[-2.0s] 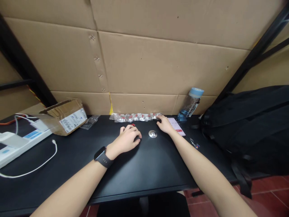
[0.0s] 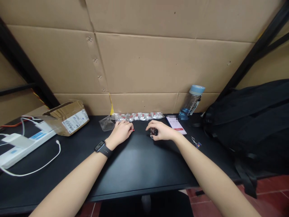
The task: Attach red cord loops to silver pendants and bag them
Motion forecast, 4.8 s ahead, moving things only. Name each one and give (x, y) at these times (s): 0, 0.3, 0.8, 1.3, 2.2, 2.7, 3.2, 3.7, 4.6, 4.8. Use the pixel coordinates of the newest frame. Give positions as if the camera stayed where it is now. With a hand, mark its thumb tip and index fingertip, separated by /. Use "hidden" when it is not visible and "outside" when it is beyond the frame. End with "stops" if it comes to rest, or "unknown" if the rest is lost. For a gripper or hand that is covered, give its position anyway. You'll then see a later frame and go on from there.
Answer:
silver disc pendant: (154, 131) (153, 133) (153, 129) (144, 128) (142, 126) (142, 126) (142, 127) (149, 129) (152, 129) (152, 129)
red cord loop: (134, 130) (133, 130) (137, 129) (141, 128) (142, 127) (143, 127) (143, 128) (151, 128) (153, 126) (153, 126)
left hand: (132, 130)/(132, 131) (131, 126)/(136, 124) (139, 130)/(137, 130) (142, 127)/(142, 128) (140, 126)/(140, 127) (140, 126)/(140, 126) (138, 124)/(139, 125) (133, 130)/(133, 128) (134, 129)/(133, 131) (135, 131)/(134, 132)
right hand: (154, 137)/(146, 132) (153, 140)/(145, 133) (153, 136)/(147, 131) (147, 134)/(145, 123) (145, 134)/(145, 121) (143, 136)/(145, 122) (144, 129)/(144, 132) (153, 127)/(154, 129) (159, 144)/(153, 138) (160, 146)/(153, 139)

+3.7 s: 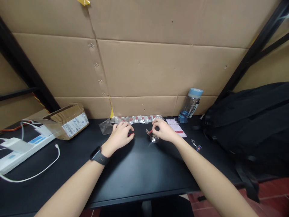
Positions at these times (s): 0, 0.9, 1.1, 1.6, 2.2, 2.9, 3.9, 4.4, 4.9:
silver disc pendant: (154, 139) (156, 142) (157, 143) (156, 144) (149, 133) (139, 130) (140, 130) (141, 134) (145, 141)
red cord loop: hidden (135, 134) (136, 134) (138, 132) (139, 129) (142, 130) (141, 131) (141, 137) (145, 139)
left hand: (133, 133)/(133, 131) (134, 132)/(133, 134) (135, 134)/(134, 135) (137, 133)/(138, 133) (139, 130)/(139, 130) (141, 129)/(141, 130) (140, 130)/(140, 130) (139, 128)/(138, 128) (146, 141)/(146, 141)
right hand: (153, 130)/(154, 133) (160, 147)/(153, 141) (160, 150)/(153, 142) (162, 151)/(151, 143) (152, 140)/(146, 131) (145, 138)/(144, 125) (144, 134)/(144, 131) (146, 135)/(147, 139) (149, 137)/(149, 140)

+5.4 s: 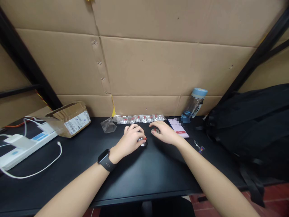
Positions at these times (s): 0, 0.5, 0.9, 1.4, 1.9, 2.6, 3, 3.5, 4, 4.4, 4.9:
silver disc pendant: (155, 131) (154, 132) (152, 131) (148, 126) (145, 127) (145, 133) (142, 141) (141, 142) (142, 138) (142, 133) (143, 136)
silver disc pendant: (143, 142) (141, 136) (141, 127) (140, 127) (142, 128) (143, 134) (141, 143) (141, 144) (141, 140) (142, 134) (142, 136)
red cord loop: hidden hidden hidden (149, 124) (148, 125) (148, 133) (144, 137) (141, 138) (141, 135) (143, 136) (146, 136)
red cord loop: (144, 139) (140, 134) (139, 127) (137, 126) (137, 128) (140, 140) (141, 146) (142, 147) (143, 143) (142, 137) (139, 137)
left hand: (146, 141)/(145, 141) (140, 134)/(141, 136) (138, 127)/(139, 129) (139, 127)/(138, 127) (141, 128)/(141, 129) (142, 133)/(142, 134) (141, 136)/(140, 137) (138, 146)/(139, 140) (140, 140)/(140, 139) (141, 133)/(140, 136) (128, 124)/(127, 127)
right hand: (153, 132)/(149, 129) (157, 132)/(150, 130) (156, 133)/(147, 130) (154, 129)/(146, 122) (149, 129)/(145, 119) (145, 138)/(141, 126) (144, 141)/(141, 138) (144, 149)/(142, 143) (144, 140)/(142, 138) (145, 135)/(143, 132) (142, 141)/(142, 133)

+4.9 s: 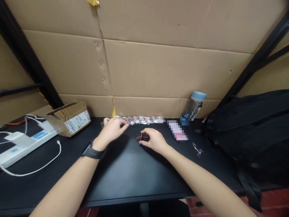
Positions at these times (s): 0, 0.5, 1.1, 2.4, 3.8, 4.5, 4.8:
silver disc pendant: (142, 137) (142, 136) (153, 138) (144, 135) (140, 130) (141, 129) (142, 126)
silver disc pendant: (141, 137) (141, 136) (152, 139) (143, 136) (140, 130) (141, 130) (142, 127)
red cord loop: (145, 137) (146, 137) (153, 135) (146, 135) (141, 130) hidden hidden
small clear plastic bag: (105, 124) (111, 128) (142, 140) (141, 134) (139, 134) (140, 133) (142, 129)
left hand: (128, 125)/(127, 127) (104, 131)/(115, 122) (137, 144)/(143, 135) (137, 149)/(142, 135) (132, 139)/(134, 137) (136, 134)/(137, 134) (136, 133)/(135, 134)
right hand: (141, 143)/(141, 134) (142, 142)/(141, 133) (154, 143)/(150, 136) (145, 138)/(147, 136) (148, 132)/(146, 131) (145, 133)/(145, 134) (148, 132)/(148, 133)

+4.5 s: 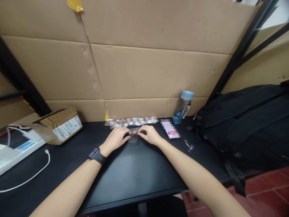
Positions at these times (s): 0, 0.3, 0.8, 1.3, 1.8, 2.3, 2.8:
silver disc pendant: (135, 131) (135, 128) (135, 135) (136, 136) (135, 134) (109, 124) (103, 127)
silver disc pendant: (135, 131) (135, 128) (135, 136) (136, 137) (135, 134) (109, 125) (103, 127)
small clear plastic bag: (134, 134) (135, 130) (135, 135) (136, 136) (135, 134) (109, 124) (103, 127)
left hand: (129, 136)/(130, 136) (129, 134)/(129, 136) (129, 137)/(128, 142) (133, 136)/(136, 135) (129, 131)/(133, 127) (110, 123)/(113, 123) (97, 128)/(100, 128)
right hand: (139, 134)/(138, 135) (141, 133)/(141, 133) (141, 135)/(139, 130) (141, 139)/(135, 136) (140, 133)/(137, 130) (141, 137)/(138, 135) (142, 139)/(139, 139)

